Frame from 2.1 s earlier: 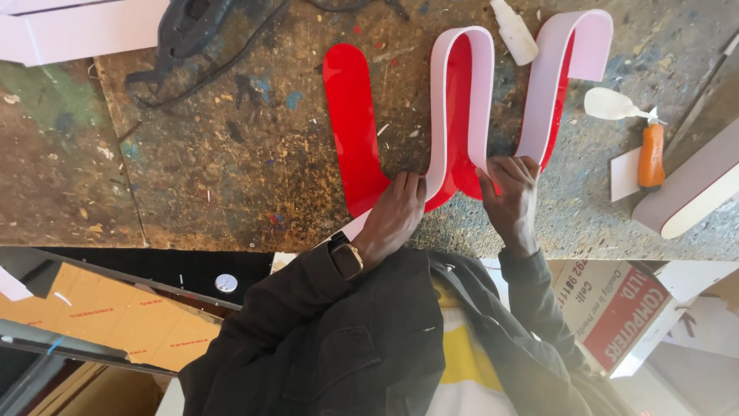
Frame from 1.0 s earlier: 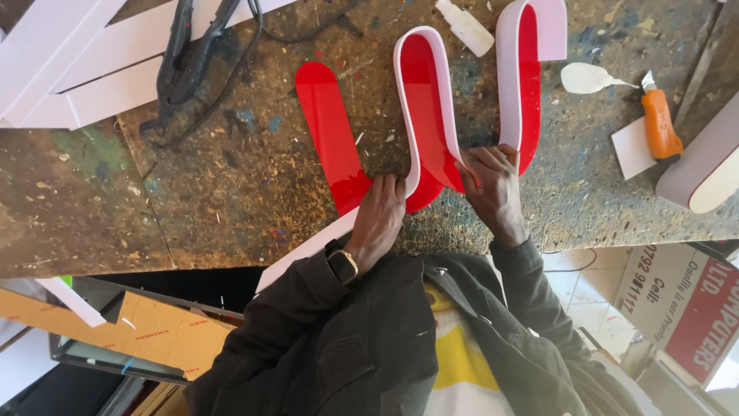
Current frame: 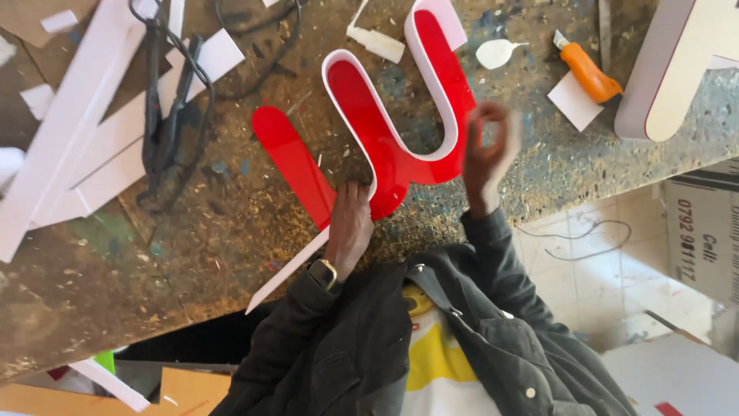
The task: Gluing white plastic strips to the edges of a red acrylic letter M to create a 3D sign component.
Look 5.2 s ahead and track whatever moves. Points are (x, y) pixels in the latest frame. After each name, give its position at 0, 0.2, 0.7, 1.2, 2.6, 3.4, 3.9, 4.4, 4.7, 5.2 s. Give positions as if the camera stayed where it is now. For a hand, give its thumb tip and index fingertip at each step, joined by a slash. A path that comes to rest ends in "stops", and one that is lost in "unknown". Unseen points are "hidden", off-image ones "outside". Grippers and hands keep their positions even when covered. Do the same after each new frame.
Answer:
red acrylic letter M: (372, 133) (375, 134) (373, 131) (376, 136) (391, 129) (389, 119) (391, 125) (386, 120) stops
long curved white plastic strip: (349, 127) (349, 124) (347, 123) (350, 127) (364, 119) stops
small white glue squeeze bottle: (497, 53) (497, 53) (439, 197) (414, 184) (430, 193) (511, 86) stops
small white spray bottle with long nozzle: (379, 44) (379, 44) (379, 44) (379, 44) (379, 44) (379, 44) (382, 47) (450, 175) (441, 193) (481, 172)
left hand: (361, 213)/(364, 194) (359, 204)/(369, 194) (355, 211)/(364, 194) (365, 206)/(365, 192) (385, 196)/(380, 187) (386, 195)/(381, 189) (381, 202)/(386, 184) (379, 204)/(379, 192) (387, 204)/(379, 190) (386, 202)/(378, 189)
right hand: (474, 112)/(478, 114) (478, 67)/(509, 51) (425, 203)/(435, 192) (409, 191)/(416, 185) (425, 201)/(431, 193) (502, 96)/(539, 78) (383, 66)/(378, 43) (472, 173)/(441, 196) (447, 184)/(436, 205) (495, 171)/(479, 177)

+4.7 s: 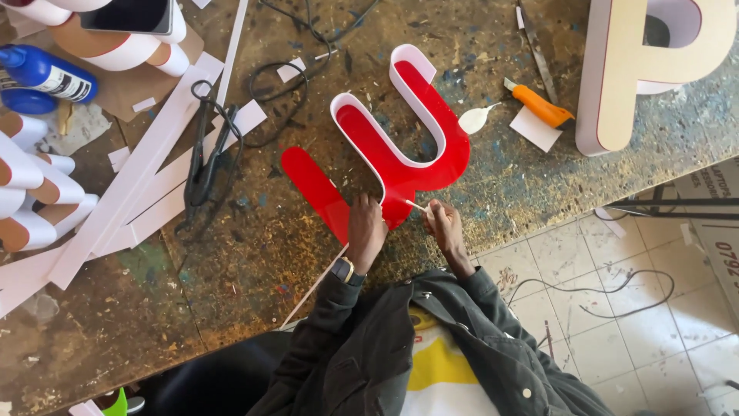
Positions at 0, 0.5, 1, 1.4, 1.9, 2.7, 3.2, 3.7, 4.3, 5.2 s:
red acrylic letter M: (374, 150) (372, 148) (372, 147) (358, 145) (357, 145) (366, 145) stops
small white spray bottle with long nozzle: (432, 214) (465, 192) (498, 150) stops
left hand: (381, 222)/(374, 209) (382, 221)/(373, 210) (378, 217)/(373, 212) (382, 211)/(377, 208) (383, 202)/(381, 202) (360, 225)/(361, 206) (360, 215)/(363, 211) stops
right hand: (431, 197)/(425, 220) (470, 181)/(459, 190) (439, 154)/(444, 144) (420, 127)/(420, 115) (373, 183)/(394, 205) (382, 188)/(404, 206) (380, 187)/(403, 205) (382, 182)/(405, 203) (376, 177)/(396, 199) (377, 174)/(394, 199)

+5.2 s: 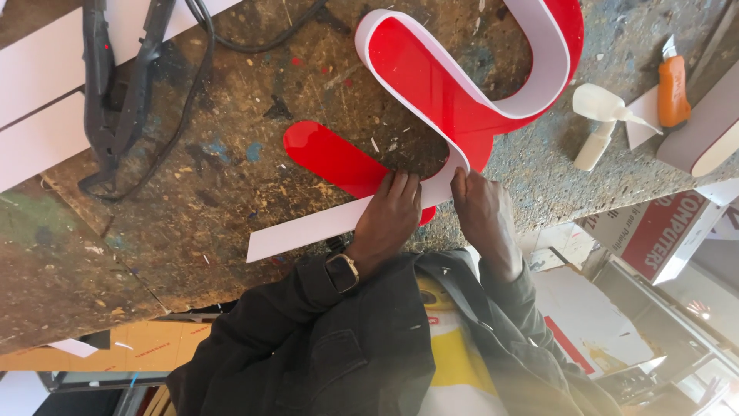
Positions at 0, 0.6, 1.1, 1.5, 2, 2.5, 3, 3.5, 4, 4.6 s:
red acrylic letter M: (433, 92) (441, 85) (457, 87) (465, 101) (472, 103) (483, 98) stops
long curved white plastic strip: (420, 116) (416, 95) (424, 92) (433, 106) (442, 110) (448, 108) stops
small white glue squeeze bottle: (600, 104) (600, 104) (594, 105) (503, 201) (497, 187) (509, 175) (508, 196) (497, 197) (513, 172) (515, 171)
left hand: (408, 201)/(410, 186) (413, 192)/(425, 174) (428, 181)/(430, 180) (426, 193)/(434, 185) (433, 194)/(435, 186) (451, 185)/(448, 182) (451, 184)/(452, 175) (451, 183)/(453, 174) (454, 187)/(450, 184) (455, 186)/(450, 181)
right hand: (454, 168)/(460, 200) (465, 145)/(472, 175) (589, 112)/(590, 128) (508, 215)/(514, 204) (500, 196)/(509, 182) (513, 185)/(519, 172) (514, 205)/(516, 193) (501, 206)/(505, 194) (521, 183)/(521, 174) (520, 182)/(523, 173)

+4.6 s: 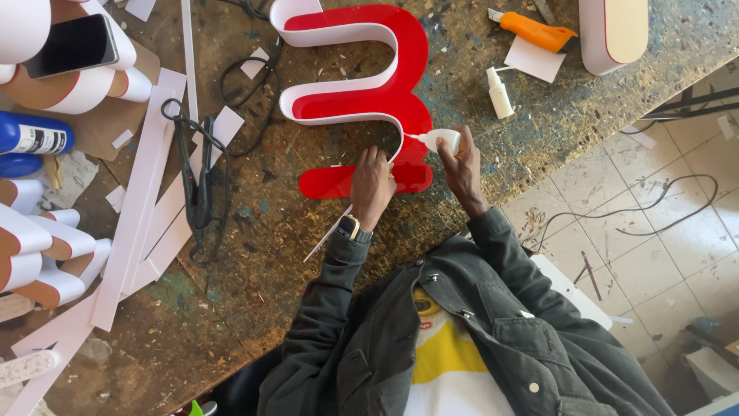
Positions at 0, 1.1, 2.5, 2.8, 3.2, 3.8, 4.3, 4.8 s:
red acrylic letter M: (359, 103) (364, 104) (366, 115) (372, 123) stops
long curved white plastic strip: (343, 118) (348, 119) (358, 134) (366, 143) stops
small white glue squeeze bottle: (441, 140) (461, 88) (454, 83) stops
left hand: (391, 168)/(386, 167) (393, 172)/(387, 170) (407, 169)/(407, 155) (387, 189)/(393, 161) (377, 176)/(378, 164) (385, 162)/(384, 158) (388, 157)/(389, 153) (393, 163)/(397, 157)
right hand: (434, 140)/(441, 136) (449, 99)/(473, 77) (417, 158)/(427, 168) (416, 147)/(429, 169) (412, 145)/(423, 177) (411, 144)/(424, 173) stops

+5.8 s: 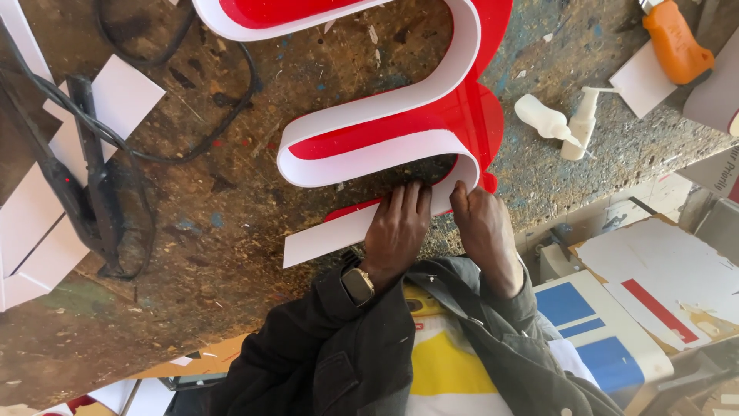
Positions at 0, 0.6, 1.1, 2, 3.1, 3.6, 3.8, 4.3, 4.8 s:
small white glue squeeze bottle: (543, 118) (543, 118) (543, 118) (487, 246) (488, 231) (505, 221) (497, 230) (486, 253) (469, 255)
left hand: (423, 199)/(421, 190) (414, 203)/(416, 193) (407, 204)/(414, 197) (416, 201)/(416, 194) (407, 202)/(415, 193) (414, 203)/(415, 198) (415, 203)/(415, 197) (406, 198)/(416, 188) (400, 210)/(422, 194)
right hand: (454, 185)/(459, 216) (450, 181)/(453, 211) (532, 137)/(564, 126) (467, 240)/(479, 228) (468, 220)/(478, 213) (489, 208)/(495, 203) (483, 216)/(488, 211) (464, 237)/(475, 230) (447, 238)/(458, 229)

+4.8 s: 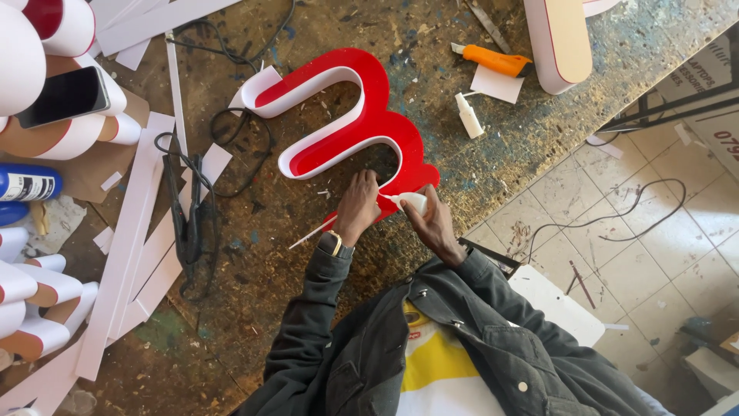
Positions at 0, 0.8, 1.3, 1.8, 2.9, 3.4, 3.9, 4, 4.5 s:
small white glue squeeze bottle: (411, 202) (426, 113) (421, 108) stops
small white spray bottle with long nozzle: (469, 118) (469, 118) (480, 148) (444, 207) (458, 166) (465, 117) stops
left hand: (369, 204)/(377, 183) (372, 206)/(375, 184) (373, 203)/(376, 182) (370, 202)/(374, 181) (370, 201)/(371, 182) (370, 199)/(373, 178) (334, 220)/(343, 203) (312, 230)/(318, 218) (308, 226)/(303, 222)
right hand: (398, 202)/(410, 200) (422, 122)/(432, 100) (471, 155)/(470, 161) (424, 205)/(432, 216) (453, 150)/(451, 162) (390, 188)/(383, 176) (384, 181)/(388, 181) (384, 182)/(388, 182) (382, 185)/(384, 187)

